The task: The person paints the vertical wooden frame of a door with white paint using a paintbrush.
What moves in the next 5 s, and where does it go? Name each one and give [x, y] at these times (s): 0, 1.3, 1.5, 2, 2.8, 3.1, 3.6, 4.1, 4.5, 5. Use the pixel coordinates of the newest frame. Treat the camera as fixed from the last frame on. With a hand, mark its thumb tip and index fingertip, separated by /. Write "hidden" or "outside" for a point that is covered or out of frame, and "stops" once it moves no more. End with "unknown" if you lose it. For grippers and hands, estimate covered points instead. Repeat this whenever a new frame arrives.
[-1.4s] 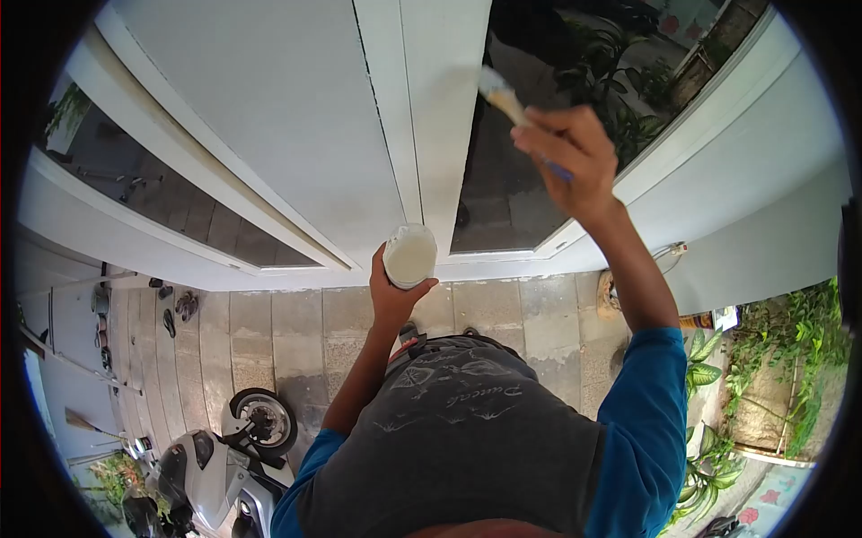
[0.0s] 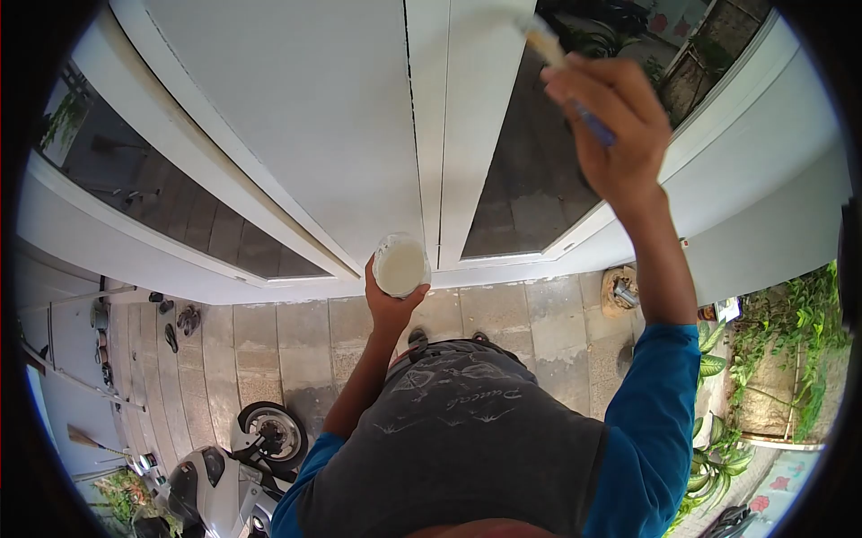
small plastic cup of white paint: [400, 265] [370, 262] [371, 263] [371, 266] [371, 257] [368, 255] [370, 262] [368, 267] [374, 271] [427, 268]
wooden-handled paintbrush: [563, 70] [479, 181] [563, 50] [481, 220] [499, 143] [486, 142] [452, 208] [376, 256] [379, 259] [452, 271]
left hand: [426, 286]/[383, 250] [395, 285]/[357, 245] [395, 287]/[358, 247] [394, 289]/[357, 250] [395, 281]/[357, 240] [393, 279]/[353, 237] [394, 290]/[350, 238] [410, 295]/[331, 234] [414, 295]/[333, 236] [455, 292]/[382, 244]
right hand: [557, 96]/[552, 79] [491, 192]/[478, 184] [566, 92]/[549, 65] [493, 235]/[481, 227] [511, 167]/[500, 157] [497, 187]/[474, 171] [477, 203]/[477, 193] [380, 262]/[380, 246] [383, 267]/[383, 250] [452, 272]/[462, 255]

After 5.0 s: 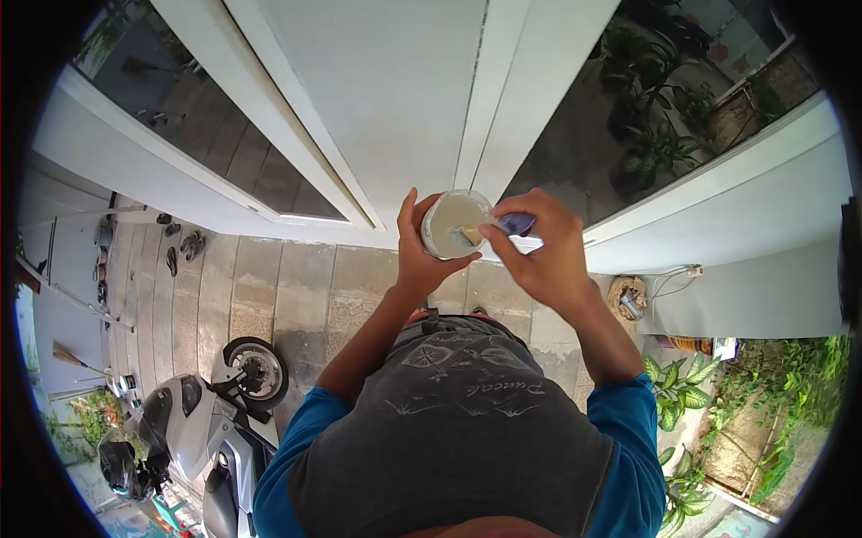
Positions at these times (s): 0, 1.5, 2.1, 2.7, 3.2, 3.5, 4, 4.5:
small plastic cup of white paint: [455, 225] [406, 190] [405, 196] [388, 194] [385, 193] stops
wooden-handled paintbrush: [488, 229] [433, 220] [515, 153] [530, 123] [489, 186] [530, 108] [507, 143] [476, 200]
left hand: [479, 256]/[414, 190] [416, 224]/[386, 152] [410, 234]/[395, 158] [394, 231]/[375, 158] [391, 229]/[372, 159] stops
right hand: [488, 231]/[501, 214] [441, 235]/[446, 236] [511, 169]/[508, 167] [517, 149]/[520, 127] [484, 199]/[481, 192] [520, 130]/[529, 105] [507, 156]/[492, 156] [479, 204]/[472, 201]

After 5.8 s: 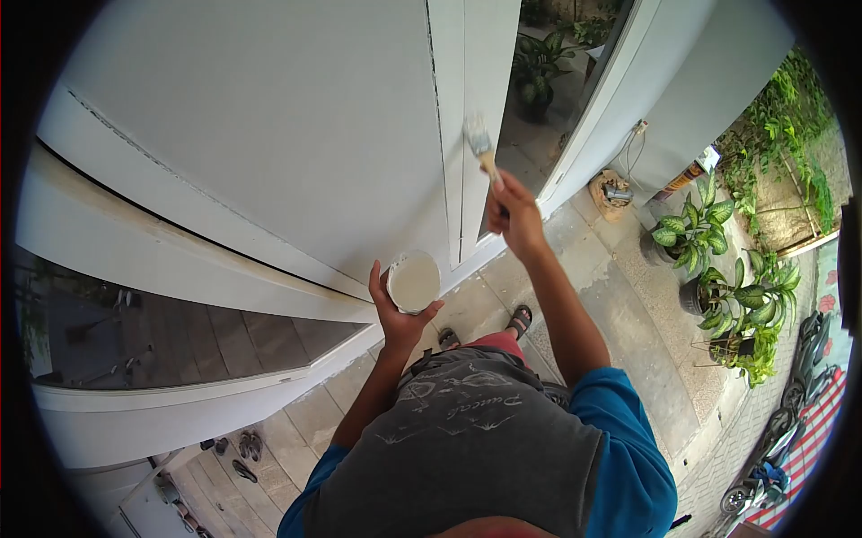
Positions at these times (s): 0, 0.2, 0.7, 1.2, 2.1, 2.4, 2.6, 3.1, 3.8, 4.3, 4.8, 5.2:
wooden-handled paintbrush: [490, 167] [484, 235] [494, 165] [508, 148] [510, 148] [491, 238] [509, 170] [497, 230] [492, 228] [501, 150] [492, 175] [485, 212]
right hand: [498, 180]/[484, 171] [487, 237]/[479, 240] [502, 179]/[486, 171] [519, 163]/[496, 162] [523, 165]/[503, 152] [497, 242]/[488, 246] [522, 182]/[504, 182] [501, 234]/[492, 236] [497, 233]/[487, 235] [514, 165]/[494, 159] [503, 183]/[485, 185] [487, 221]/[477, 220]

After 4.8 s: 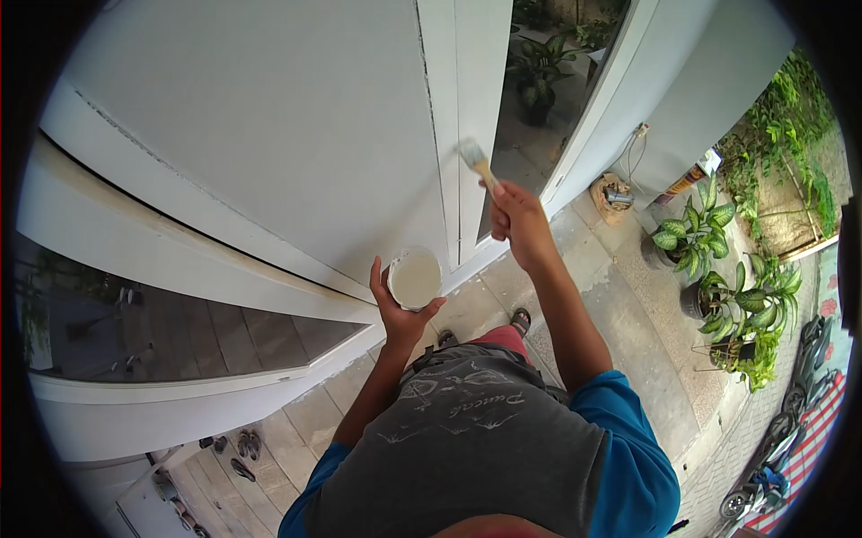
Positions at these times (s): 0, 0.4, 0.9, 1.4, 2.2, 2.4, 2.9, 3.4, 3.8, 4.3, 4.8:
small plastic cup of white paint: [411, 278] [410, 278] [408, 278] [407, 285] [409, 286] [427, 278] [478, 270] [502, 277] [504, 278] [506, 271] [512, 262]
wooden-handled paintbrush: [486, 176] [482, 213] [502, 133] [481, 245] [489, 239] [508, 213] [545, 237] [558, 246] [532, 247] [532, 258] [544, 241]
right hand: [497, 184]/[480, 186] [484, 223]/[474, 221] [509, 149]/[486, 147] [484, 246]/[474, 252] [493, 248]/[489, 253] [523, 228]/[521, 227] [574, 240]/[578, 217] [568, 251]/[569, 227] [533, 263]/[530, 243] [539, 265]/[536, 253] [549, 252]/[552, 238]

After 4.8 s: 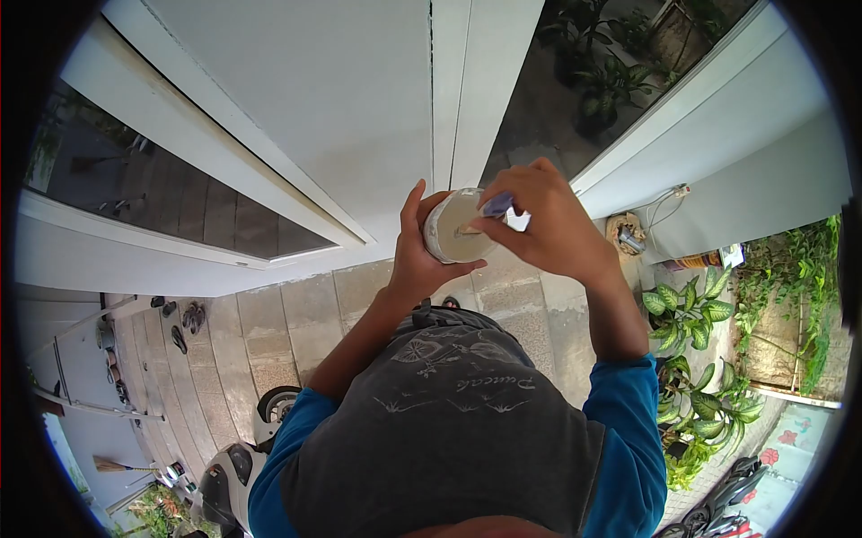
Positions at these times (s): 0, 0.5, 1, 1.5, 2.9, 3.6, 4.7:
wooden-handled paintbrush: [485, 215] [501, 218] [493, 224] [491, 230] [506, 231] [482, 236] [488, 193]
right hand: [484, 228]/[496, 216] [500, 215]/[508, 208] [483, 223]/[488, 213] [484, 230]/[487, 215] [505, 232]/[505, 214] [494, 245]/[502, 236] [492, 198]/[488, 198]

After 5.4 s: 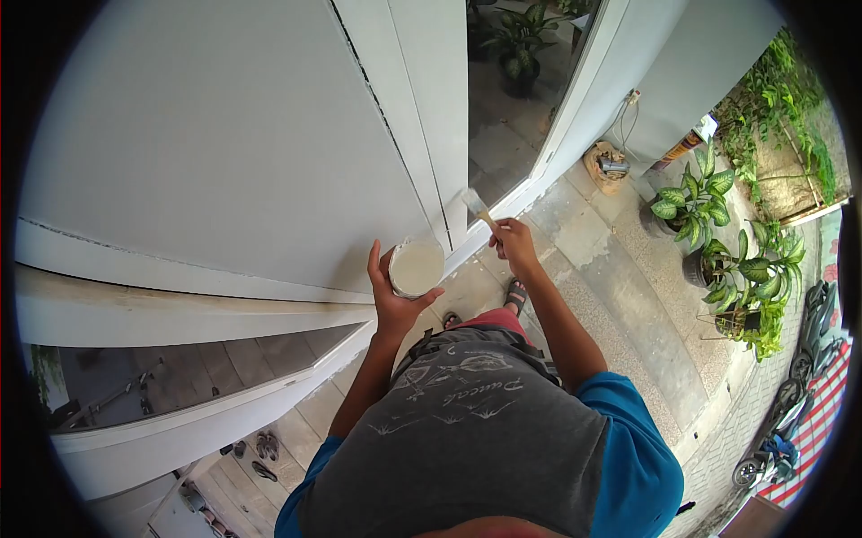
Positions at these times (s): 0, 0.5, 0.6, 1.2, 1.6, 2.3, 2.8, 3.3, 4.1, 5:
wooden-handled paintbrush: [489, 221] [489, 138] [480, 176] [491, 128] [479, 218] [483, 228] [482, 147] [485, 162] [495, 148] [501, 149]
right hand: [492, 221]/[491, 223] [502, 151]/[494, 148] [490, 188]/[485, 186] [502, 147]/[494, 145] [486, 223]/[486, 227] [487, 229]/[485, 233] [494, 159]/[487, 163] [502, 170]/[493, 181] [509, 162]/[498, 171] [507, 170]/[507, 154]

